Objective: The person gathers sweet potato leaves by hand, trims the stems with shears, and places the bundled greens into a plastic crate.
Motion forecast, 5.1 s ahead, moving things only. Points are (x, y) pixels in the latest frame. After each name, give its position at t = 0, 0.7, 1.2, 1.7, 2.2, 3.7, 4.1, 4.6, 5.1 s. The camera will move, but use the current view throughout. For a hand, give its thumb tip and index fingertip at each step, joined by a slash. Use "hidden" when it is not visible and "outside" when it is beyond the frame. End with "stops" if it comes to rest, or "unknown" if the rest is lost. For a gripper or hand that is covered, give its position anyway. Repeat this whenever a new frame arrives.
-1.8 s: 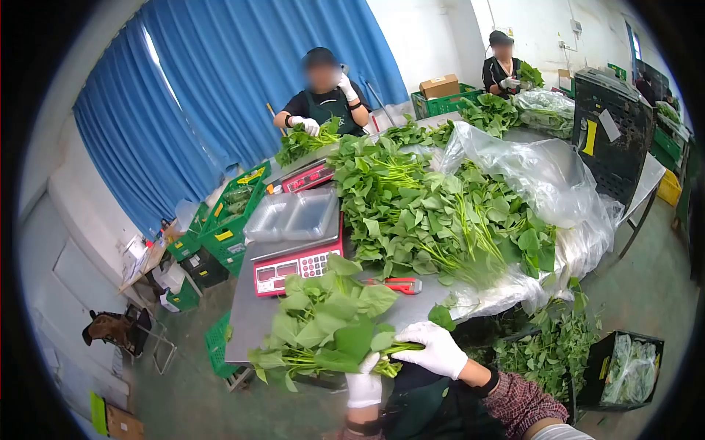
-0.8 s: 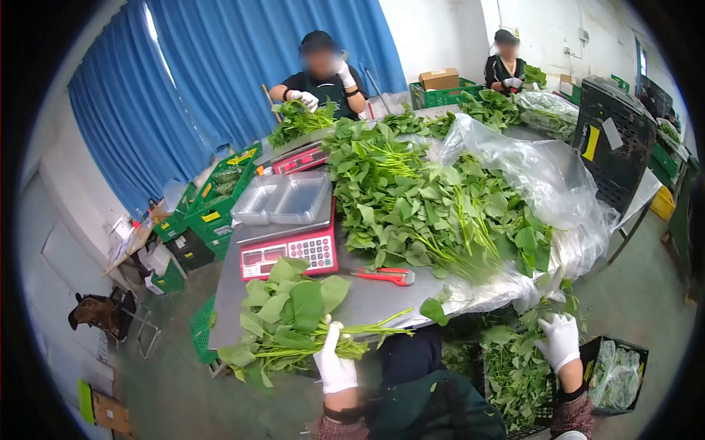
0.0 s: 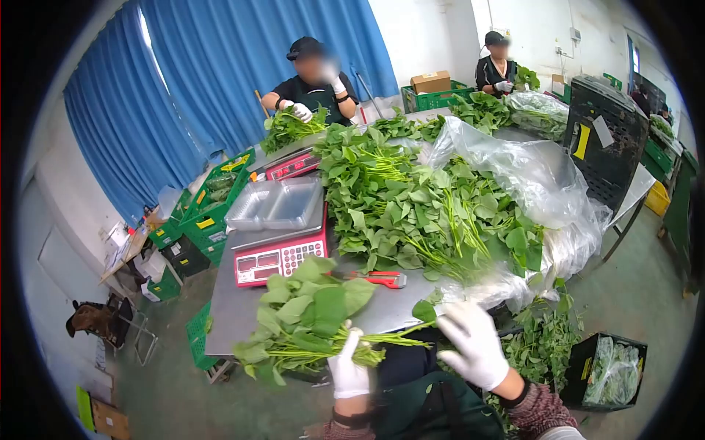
bunch of sweet potato leaves: (306, 326) (324, 325) (323, 323) (333, 319) (296, 324) (321, 325) (325, 330) (325, 321) (310, 325)
left hand: (354, 333)/(346, 322) (374, 346)/(369, 331) (380, 355)/(372, 334) (392, 358)/(383, 340) (354, 344)/(340, 323) (384, 352)/(367, 335) (384, 349)/(369, 335) (380, 351)/(368, 334) (364, 346)/(353, 332)
right hand: (441, 354)/(442, 321) (385, 355)/(389, 355) (386, 342)/(380, 324) (385, 354)/(381, 344) (480, 275)/(474, 285) (421, 352)/(421, 343) (427, 351)/(429, 345) (451, 337)/(440, 330) (503, 290)/(496, 279)

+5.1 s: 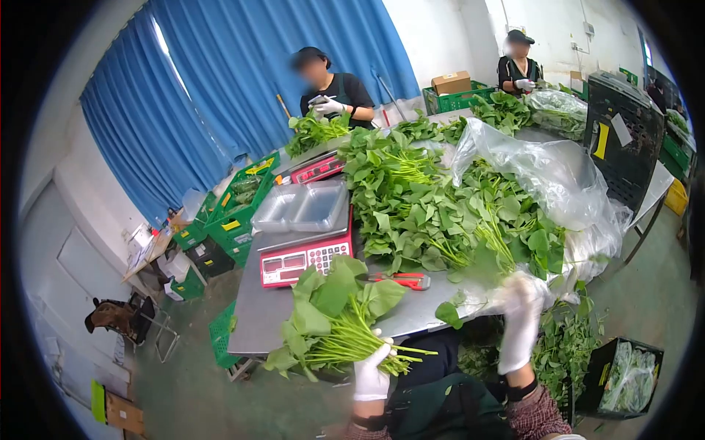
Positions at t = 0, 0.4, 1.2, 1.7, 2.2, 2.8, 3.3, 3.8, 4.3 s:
bunch of sweet potato leaves: (334, 324) (335, 320) (340, 323) (347, 323) (354, 325) (363, 322) (369, 323) (375, 318) (356, 318)
left hand: (386, 346)/(376, 332) (385, 352)/(377, 337) (382, 344)/(377, 329) (402, 350)/(392, 334) (411, 347)/(401, 332) (416, 353)/(401, 334) (415, 355)/(403, 335) (418, 350)/(414, 337) (411, 348)/(397, 332)
right hand: (524, 292)/(517, 281) (412, 371)/(403, 357) (520, 224)/(508, 227) (422, 356)/(415, 344) (425, 353)/(426, 344) (407, 349)/(411, 339) (421, 346)/(425, 339) (476, 316)/(475, 300) (422, 351)/(424, 341)

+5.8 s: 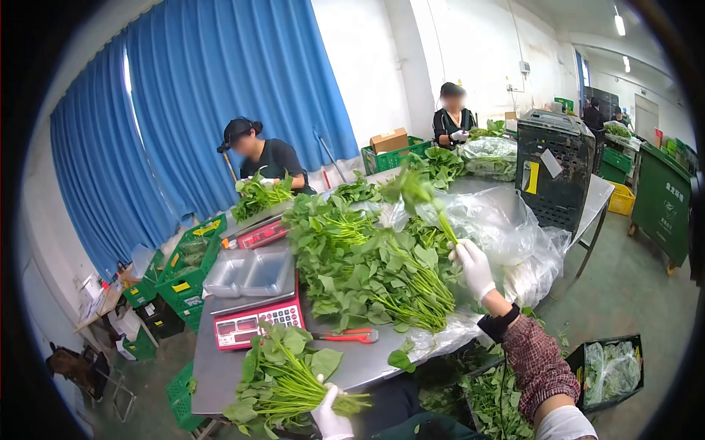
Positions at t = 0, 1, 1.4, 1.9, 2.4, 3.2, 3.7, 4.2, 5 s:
bunch of sweet potato leaves: (289, 379) (309, 372) (280, 374) (309, 369) (290, 379) (294, 380) (314, 369) (300, 372) (325, 369)
left hand: (334, 388)/(339, 388) (369, 393)/(349, 379) (327, 392)/(316, 377) (367, 403)/(354, 384) (332, 396)/(316, 381) (339, 391)/(327, 380) (367, 391)/(354, 377) (359, 387)/(345, 376) (378, 392)/(363, 379)
right hand: (458, 249)/(454, 249) (382, 396)/(382, 389) (579, 327)/(563, 298) (355, 372)/(337, 359) (450, 369)/(442, 366) (456, 277)/(450, 278) (382, 395)/(380, 390) (510, 326)/(500, 308) (377, 384)/(380, 375)

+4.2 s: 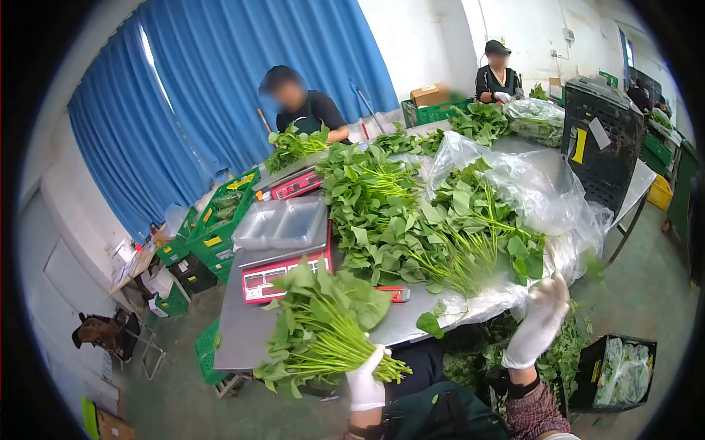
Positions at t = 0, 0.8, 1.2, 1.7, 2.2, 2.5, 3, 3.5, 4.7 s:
bunch of sweet potato leaves: (323, 330) (349, 329) (302, 332) (320, 327) (347, 325) (345, 320) (453, 273) (493, 361) (404, 423)
red utility knife: (391, 294) (391, 294) (391, 294) (391, 294) (391, 294) (391, 294) (391, 294) (391, 294) (411, 318)
left hand: (382, 351)/(369, 337) (401, 358)/(388, 342) (342, 340)/(343, 326) (361, 345)/(357, 333) (397, 358)/(379, 339) (381, 347)/(384, 343) (484, 348)/(481, 325) (479, 429)/(486, 418) (395, 401)/(400, 398)
right hand: (548, 305)/(540, 282) (402, 350)/(405, 341) (511, 323)/(506, 317) (503, 220)/(507, 216) (400, 345)/(398, 341) (425, 356)/(421, 355) (530, 375)/(516, 368) (486, 397)/(462, 386) (434, 324)/(430, 310)

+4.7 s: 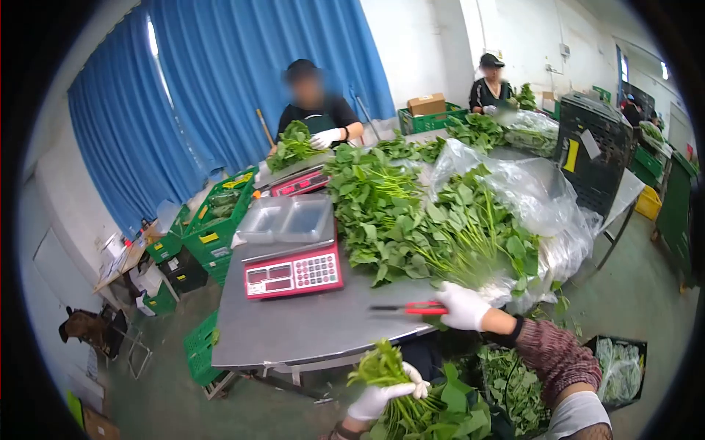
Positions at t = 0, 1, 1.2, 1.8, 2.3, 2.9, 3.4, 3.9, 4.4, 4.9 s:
bunch of sweet potato leaves: (424, 407) (501, 377) (502, 378) (526, 371) (468, 385) (461, 377) (425, 385) (396, 326) (424, 335) (478, 282)
red utility knife: (421, 309) (524, 374) (519, 377) (563, 397) (499, 338) (497, 306) (388, 287) stops
left hand: (415, 385)/(418, 382) (528, 360)/(524, 355) (525, 365)/(520, 360) (536, 348)/(533, 345) (465, 348)/(466, 345) (446, 349)/(448, 345) (405, 351)/(402, 333) (451, 368)/(446, 358) (444, 390)/(463, 379) (449, 390)/(455, 371)
right hand: (443, 314)/(438, 301) (531, 373)/(536, 373) (526, 377)/(529, 376) (560, 396)/(562, 401) (509, 340)/(514, 332) (504, 317)/(508, 304) (433, 355)/(428, 344) (461, 351)/(455, 374) (448, 371)/(429, 367) (517, 336)/(506, 327)

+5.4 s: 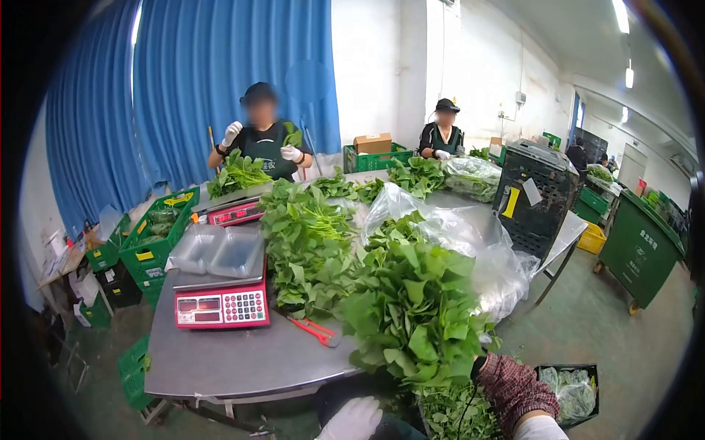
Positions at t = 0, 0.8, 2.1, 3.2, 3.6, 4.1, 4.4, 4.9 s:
bunch of sweet potato leaves: (416, 313) (380, 327) (329, 347) (327, 340) (329, 338) (340, 344) (343, 344) (355, 345)
left hand: (375, 428)/(377, 410) (377, 386)/(375, 358) (362, 384)/(360, 377) (360, 375)/(359, 366) (370, 380)/(367, 372) (375, 384)/(370, 374) (378, 389)/(372, 376) (382, 394)/(379, 381)
right hand: (438, 352)/(427, 343) (372, 373)/(365, 371) (386, 344)/(385, 340) (385, 354)/(379, 347) (376, 356)/(377, 342) (391, 361)/(382, 355) (395, 372)/(382, 368) (406, 383)/(393, 377)

